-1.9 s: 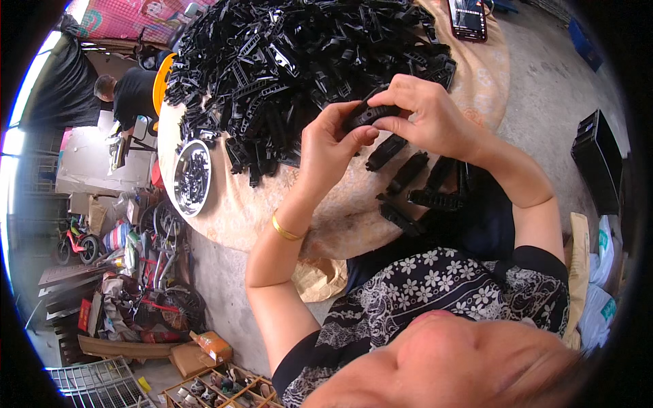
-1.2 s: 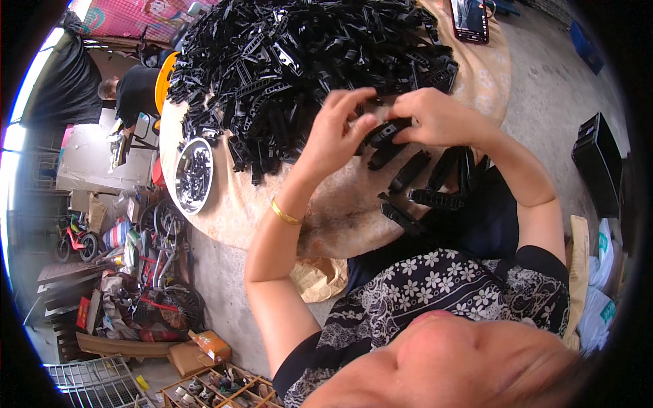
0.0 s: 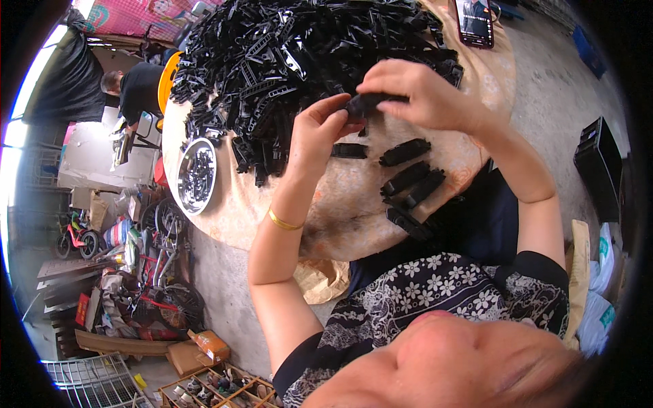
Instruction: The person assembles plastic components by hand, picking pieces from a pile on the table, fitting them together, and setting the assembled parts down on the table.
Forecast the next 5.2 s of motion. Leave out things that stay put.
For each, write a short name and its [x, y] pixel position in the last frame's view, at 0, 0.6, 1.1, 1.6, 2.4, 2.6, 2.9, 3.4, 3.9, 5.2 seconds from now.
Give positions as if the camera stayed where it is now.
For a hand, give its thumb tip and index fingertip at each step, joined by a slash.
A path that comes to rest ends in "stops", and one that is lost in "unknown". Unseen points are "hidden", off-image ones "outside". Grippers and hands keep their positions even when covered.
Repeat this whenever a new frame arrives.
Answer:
black plastic shell part: [375, 102] [375, 118] [406, 141] [417, 155] stops
black plastic shell part: hidden hidden hidden hidden [311, 94] [309, 92] [319, 96] [351, 97] [352, 100] [381, 191]
left hand: [342, 113]/[348, 98] [371, 130]/[361, 103] [351, 106]/[350, 100] [362, 120]/[356, 107] [301, 93]/[315, 89] [302, 93]/[316, 86] [312, 96]/[324, 83] [340, 99]/[347, 90] [356, 116]/[343, 93] [309, 167]/[313, 141]
right hand: [387, 104]/[366, 87] [393, 125]/[377, 95] [420, 148]/[412, 131] [369, 67]/[358, 57] [355, 90]/[355, 70] [347, 69]/[339, 48] [350, 58]/[341, 44] [359, 100]/[362, 98] [361, 102]/[354, 64] [374, 160]/[367, 148]

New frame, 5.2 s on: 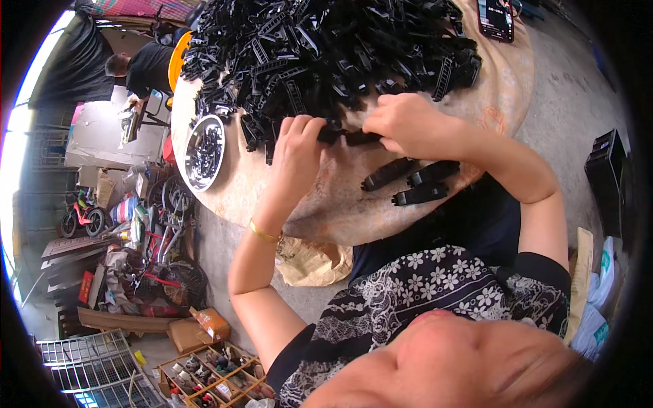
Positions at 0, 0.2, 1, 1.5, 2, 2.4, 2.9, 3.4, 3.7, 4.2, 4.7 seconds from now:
black plastic shell part: [362, 137] [387, 127] [377, 104] [379, 110] [403, 136] [416, 153] [428, 147] stops
black plastic shell part: hidden hidden hidden hidden hidden hidden [396, 38] [396, 63] [379, 90] [395, 94] [422, 125]
black plastic lever strip: hidden hidden hidden hidden hidden [414, 109] [380, 91] [380, 94] [377, 98] [394, 100] [422, 128]
left hand: [318, 147]/[323, 121] [355, 137]/[360, 124] [355, 106]/[372, 99] [378, 123]/[374, 108] [402, 158]/[398, 132] [401, 127]/[405, 106] [380, 93]/[384, 79] [382, 95]/[385, 76] [381, 102]/[373, 79] [391, 107]/[384, 83] [411, 130]/[414, 114]
right hand: [384, 144]/[378, 131] [410, 130]/[404, 119] [407, 115]/[384, 99] [402, 117]/[383, 92] [425, 141]/[413, 122] [446, 159]/[439, 144] [395, 46]/[393, 28] [406, 52]/[389, 50] [395, 85]/[382, 86] [403, 118]/[393, 87] [427, 116]/[424, 112]

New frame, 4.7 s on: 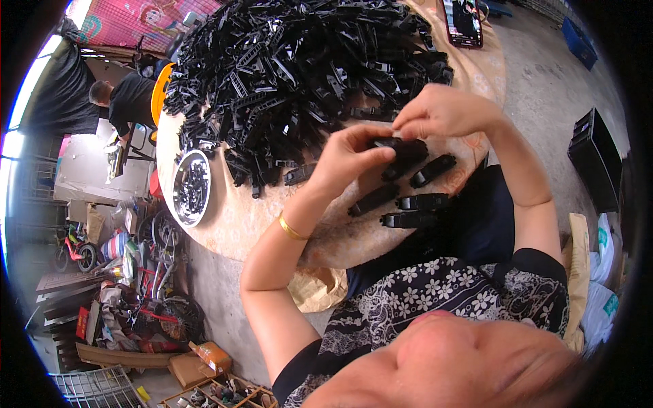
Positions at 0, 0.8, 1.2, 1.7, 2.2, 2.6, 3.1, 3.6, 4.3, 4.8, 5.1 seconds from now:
black plastic shell part: [401, 146] [420, 161] stops
black plastic shell part: hidden [370, 87] [369, 109] [375, 120] [406, 141] [412, 153] stops
black plastic shell part: hidden hidden hidden hidden hidden [376, 55] [366, 63] [356, 99] [373, 105] [403, 149] [403, 149]
left hand: [391, 151]/[392, 134] [366, 117]/[361, 103] [367, 123]/[354, 100] [370, 131]/[362, 106] [396, 153]/[396, 135] [360, 99]/[370, 78] [355, 90]/[347, 81] [341, 90]/[354, 86] [369, 119]/[362, 95] [398, 133]/[400, 118] [377, 114]/[388, 91]
right hand: [405, 135]/[402, 131] [379, 94]/[367, 77] [370, 114]/[368, 104] [387, 140]/[373, 110] [391, 58]/[380, 45] [386, 59]/[376, 46] [386, 60]/[370, 54] [373, 94]/[361, 85] [381, 122]/[373, 100] [380, 47]/[384, 35] [386, 48]/[386, 31]

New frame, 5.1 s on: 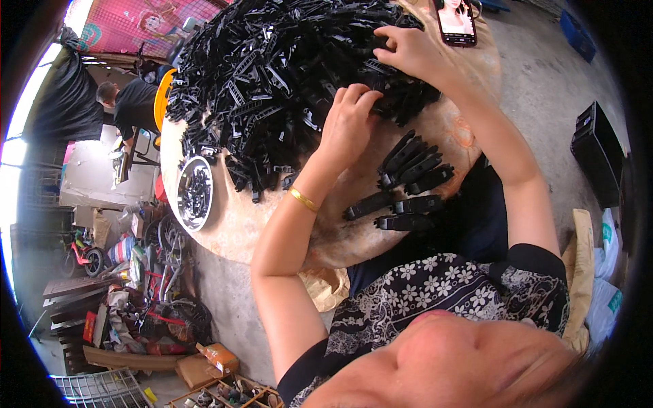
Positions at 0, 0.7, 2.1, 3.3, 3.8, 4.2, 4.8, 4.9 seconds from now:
black plastic shell part: [380, 43] [359, 77] [351, 102] [388, 146] stops
black plastic shell part: hidden hidden hidden [360, 25] [356, 53] [336, 106] [337, 93] [340, 90]
black plastic lever strip: hidden [325, 97] [344, 105] hidden hidden hidden hidden hidden
left hand: [371, 118]/[381, 94] [309, 89]/[312, 73] [355, 113]/[343, 97] [363, 118]/[376, 91] [339, 87]/[345, 82] [313, 86]/[333, 89] [338, 105]/[325, 86] [338, 106]/[325, 85]
right hand: [379, 51]/[378, 34] [365, 83]/[341, 62] [370, 109]/[358, 91] [362, 33]/[362, 20] [358, 52]/[341, 37] [346, 112]/[332, 93] [347, 98]/[340, 81] [347, 94]/[338, 72]

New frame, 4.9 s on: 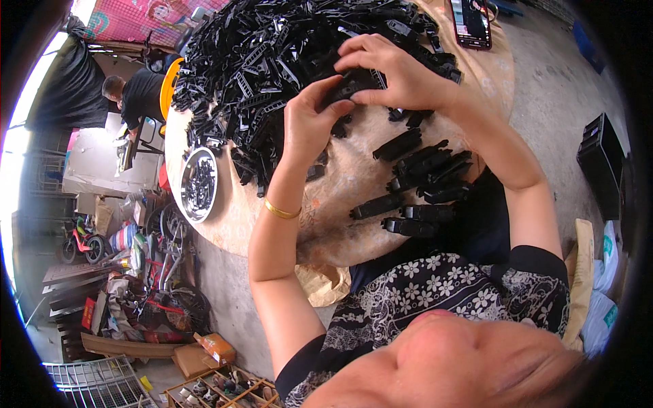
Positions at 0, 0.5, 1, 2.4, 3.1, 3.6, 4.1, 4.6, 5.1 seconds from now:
black plastic shell part: [352, 87] [353, 96] [357, 92] [392, 123] [392, 123] [392, 123] hidden hidden hidden
black plastic shell part: hidden hidden hidden [373, 47] [342, 85] [354, 91] [393, 134] hidden hidden
left hand: [349, 103]/[336, 80] [351, 106]/[347, 82] [356, 104]/[349, 81] [364, 104]/[333, 73] [337, 92]/[326, 76] [346, 104]/[337, 84] [391, 141]/[388, 125] [403, 130]/[392, 116] [376, 134]/[361, 113]
right hand: [359, 91]/[350, 69] [366, 106]/[354, 82] [366, 105]/[355, 83] [377, 41]/[362, 16] [351, 99]/[347, 77] [364, 106]/[353, 79] [447, 100]/[425, 67] [402, 111]/[398, 70] [392, 26]/[399, 14]

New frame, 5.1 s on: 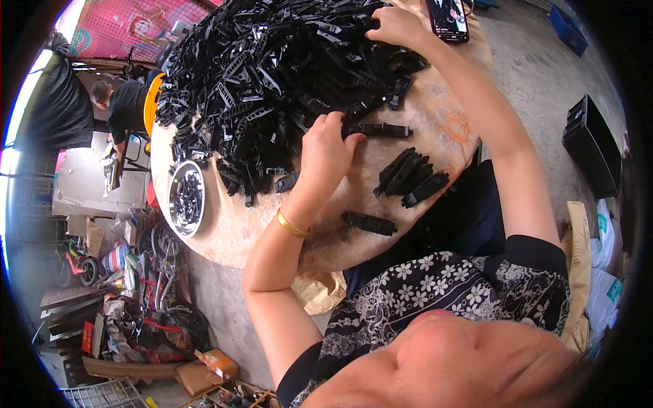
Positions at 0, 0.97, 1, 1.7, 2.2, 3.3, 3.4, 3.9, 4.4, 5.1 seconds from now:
black plastic shell part: [369, 26] [350, 125] [351, 125] [355, 117] [389, 148] stops
black plastic shell part: hidden hidden hidden hidden hidden [316, 87] [317, 87] [324, 94] [391, 145] [388, 148]
left hand: [358, 137]/[342, 117] [342, 114]/[351, 115] [348, 117]/[353, 114] [357, 129]/[350, 107] [384, 142]/[383, 130] [312, 104]/[301, 86] [314, 102]/[303, 84] [319, 107]/[309, 88] [388, 150]/[390, 137] [359, 116]/[356, 105]
right hand: [367, 29]/[374, 15] [365, 132]/[347, 116] [363, 132]/[347, 115] [371, 130]/[355, 103] [345, 38]/[345, 24] [311, 88]/[310, 77] [312, 89]/[309, 78] [336, 110]/[320, 83] [339, 22]/[338, 13] [346, 38]/[340, 24]

